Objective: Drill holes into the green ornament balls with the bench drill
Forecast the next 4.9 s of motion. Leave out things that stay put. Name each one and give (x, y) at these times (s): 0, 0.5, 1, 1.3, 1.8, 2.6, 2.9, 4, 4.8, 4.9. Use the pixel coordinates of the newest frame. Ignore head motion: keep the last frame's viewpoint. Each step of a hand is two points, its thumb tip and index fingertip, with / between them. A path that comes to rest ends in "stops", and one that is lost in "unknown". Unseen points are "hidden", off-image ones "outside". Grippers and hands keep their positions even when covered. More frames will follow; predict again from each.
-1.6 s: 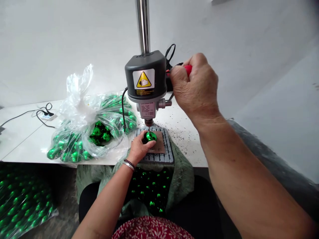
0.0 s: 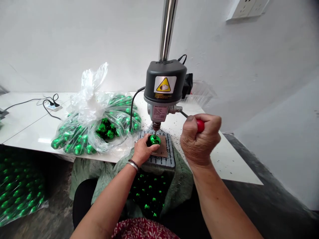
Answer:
drill feed lever with red knob: (200, 125) (202, 117) (206, 84) (207, 84) (207, 84) (206, 84) (205, 80) (199, 68) stops
shiny green ornament ball: (154, 141) (154, 141) (144, 154) hidden hidden hidden hidden hidden hidden hidden
shiny green ornament ball: hidden hidden hidden hidden hidden (145, 141) (150, 138) hidden (152, 137) (152, 137)
left hand: (159, 146)/(155, 138) (158, 145)/(154, 138) (145, 160)/(144, 150) (116, 138)/(119, 134) (115, 136)/(113, 129) (149, 143)/(147, 139) (153, 140)/(152, 137) unknown
right hand: (189, 118)/(192, 120) (192, 110)/(194, 113) (196, 79)/(197, 86) (195, 73)/(196, 85) (197, 77)/(198, 86) (197, 78)/(200, 85) (197, 75)/(200, 82) (198, 62)/(192, 72) stops

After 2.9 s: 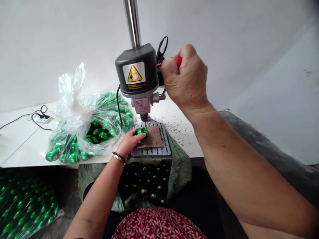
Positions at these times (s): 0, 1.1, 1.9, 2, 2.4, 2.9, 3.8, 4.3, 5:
drill feed lever with red knob: (177, 62) (171, 50) (172, 50) (171, 50) (173, 51) (181, 78) (181, 106) (178, 122) (181, 67)
shiny green ornament ball: (142, 133) hidden (144, 131) (144, 131) (147, 132) (147, 134) (148, 134) (148, 135) (136, 192)
right hand: (168, 58)/(173, 65) (167, 44)/(166, 56) (167, 44)/(166, 54) (167, 44)/(166, 53) (167, 48)/(166, 55) (168, 72)/(174, 78) (169, 101)/(174, 105) (167, 115)/(173, 115) (167, 72)/(173, 72)

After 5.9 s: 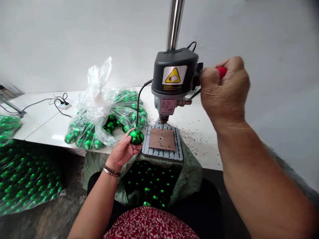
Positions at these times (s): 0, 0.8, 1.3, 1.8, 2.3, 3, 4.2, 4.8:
drill feed lever with red knob: (221, 72) (219, 72) (220, 71) (219, 71) (219, 71) (221, 96) (210, 122) (221, 68)
shiny green ornament ball: (136, 137) (154, 134) (159, 135) (158, 132) (160, 133) (162, 135) (162, 135) (149, 162)
left hand: (132, 135)/(136, 131) (158, 140)/(153, 128) (160, 141)/(159, 127) (162, 134)/(158, 127) (164, 138)/(160, 127) (166, 141)/(162, 128) (166, 141)/(163, 131) (145, 155)/(148, 144)
right hand: (207, 71)/(209, 75) (203, 68)/(212, 74) (206, 67)/(215, 74) (204, 67)/(215, 72) (204, 67)/(214, 71) (208, 89)/(214, 95) (200, 113)/(203, 116) (207, 67)/(211, 75)

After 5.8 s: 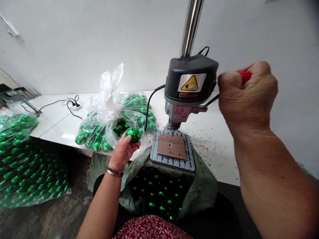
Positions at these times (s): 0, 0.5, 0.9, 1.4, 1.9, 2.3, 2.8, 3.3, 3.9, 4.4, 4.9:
drill feed lever with red knob: (244, 76) (243, 76) (242, 76) (243, 76) (242, 76) (246, 80) (242, 111) (235, 125) (225, 136) (243, 83) (247, 83)
shiny green ornament ball: (133, 135) (155, 144) (163, 140) (168, 140) (172, 141) (172, 141) (172, 141) (172, 141) (171, 141) (168, 146) hidden
left hand: (131, 135)/(133, 131) (159, 146)/(156, 136) (168, 145)/(162, 135) (171, 147)/(170, 133) (175, 146)/(172, 134) (176, 147)/(172, 134) (175, 147)/(172, 135) (176, 147)/(171, 135) (175, 147)/(172, 138) (173, 153)/(170, 140) (125, 129)/(127, 126)
right hand: (226, 72)/(228, 80) (225, 74)/(232, 79) (224, 72)/(235, 78) (231, 68)/(237, 78) (226, 69)/(237, 78) (229, 75)/(239, 84) (226, 105)/(230, 110) (222, 117)/(223, 121) (211, 131)/(214, 130) (222, 80)/(232, 84) (227, 81)/(227, 84)

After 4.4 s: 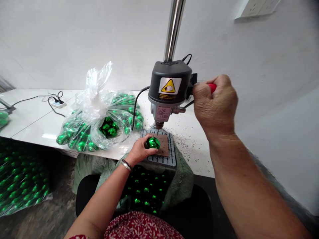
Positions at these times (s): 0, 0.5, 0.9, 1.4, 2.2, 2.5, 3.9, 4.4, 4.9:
drill feed lever with red knob: (211, 88) (214, 88) (213, 88) (213, 87) (211, 89) (211, 88) (210, 87) (210, 88) (211, 106)
shiny green ornament ball: hidden hidden (116, 127) (135, 140) (147, 140) (151, 138) (154, 136) (157, 138) (157, 139)
left hand: (157, 150)/(155, 138) (113, 128)/(114, 124) (122, 130)/(118, 127) (135, 141)/(137, 133) (150, 142)/(147, 133) (155, 140)/(153, 134) (156, 137)/(155, 130) (161, 144)/(158, 133) (160, 145)/(158, 134)
right hand: (196, 84)/(203, 88) (200, 85)/(200, 88) (202, 84)/(202, 87) (198, 84)/(205, 87) (199, 84)/(205, 88) (198, 82)/(208, 88) (201, 83)/(210, 88) (201, 83)/(207, 88) (199, 100)/(204, 105)

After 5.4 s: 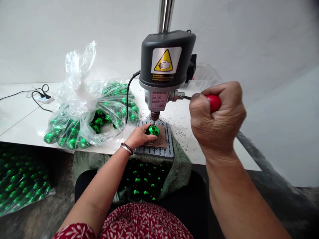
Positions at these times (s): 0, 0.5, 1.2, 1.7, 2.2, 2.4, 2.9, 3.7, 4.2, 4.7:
drill feed lever with red knob: (213, 103) (204, 117) (218, 65) (220, 64) (221, 64) (218, 65) (218, 61) (218, 62) (214, 95) (208, 110)
shiny green ornament ball: hidden hidden hidden hidden (110, 121) (111, 125) (143, 128) (152, 131) stops
left hand: (157, 138)/(154, 125) (156, 138)/(154, 126) (155, 140)/(153, 129) (116, 132)/(120, 127) (114, 125)/(110, 118) (112, 123)/(111, 117) (148, 128)/(145, 124) (158, 137)/(155, 125) stops
right hand: (198, 96)/(203, 102) (193, 109)/(194, 113) (199, 65)/(205, 72) (204, 60)/(203, 68) (201, 62)/(206, 66) (197, 64)/(206, 65) (201, 55)/(206, 64) (199, 58)/(209, 65) (201, 88)/(205, 93) (195, 101)/(199, 104)

